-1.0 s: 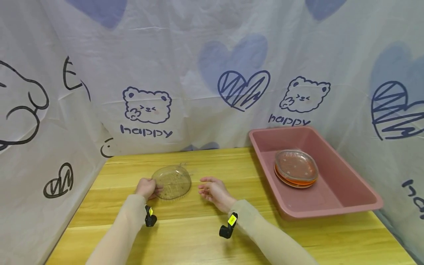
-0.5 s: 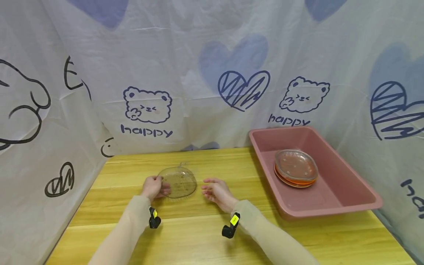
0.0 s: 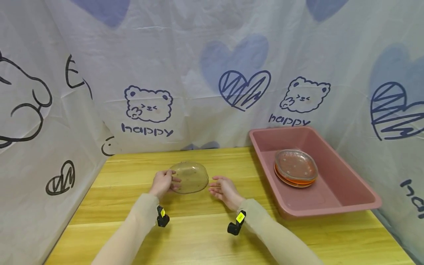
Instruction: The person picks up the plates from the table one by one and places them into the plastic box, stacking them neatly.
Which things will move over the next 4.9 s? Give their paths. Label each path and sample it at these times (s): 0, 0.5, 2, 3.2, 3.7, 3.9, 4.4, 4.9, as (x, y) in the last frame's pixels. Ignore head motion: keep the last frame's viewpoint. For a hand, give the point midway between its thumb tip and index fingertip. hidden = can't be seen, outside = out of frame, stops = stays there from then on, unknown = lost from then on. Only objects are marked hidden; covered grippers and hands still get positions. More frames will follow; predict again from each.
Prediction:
transparent smoky plastic plate: (189, 177) (203, 174) (227, 161) (290, 146) (294, 152) (297, 154) (295, 158) (296, 161)
left hand: (174, 170) (189, 165) (204, 159) (270, 177) (273, 186) stops
right hand: (213, 178) (220, 169) (237, 155) (295, 145) (300, 150) (303, 150) (305, 152) (308, 153)

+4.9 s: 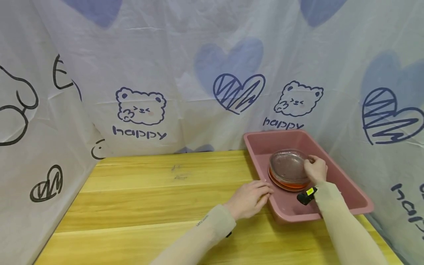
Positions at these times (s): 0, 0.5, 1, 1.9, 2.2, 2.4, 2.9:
left hand: (267, 190) (267, 190) (267, 190) (211, 167) (186, 158) (171, 155) (153, 162)
right hand: (302, 156) (303, 162) (299, 164) (259, 136) (235, 132) (222, 133) (206, 155)

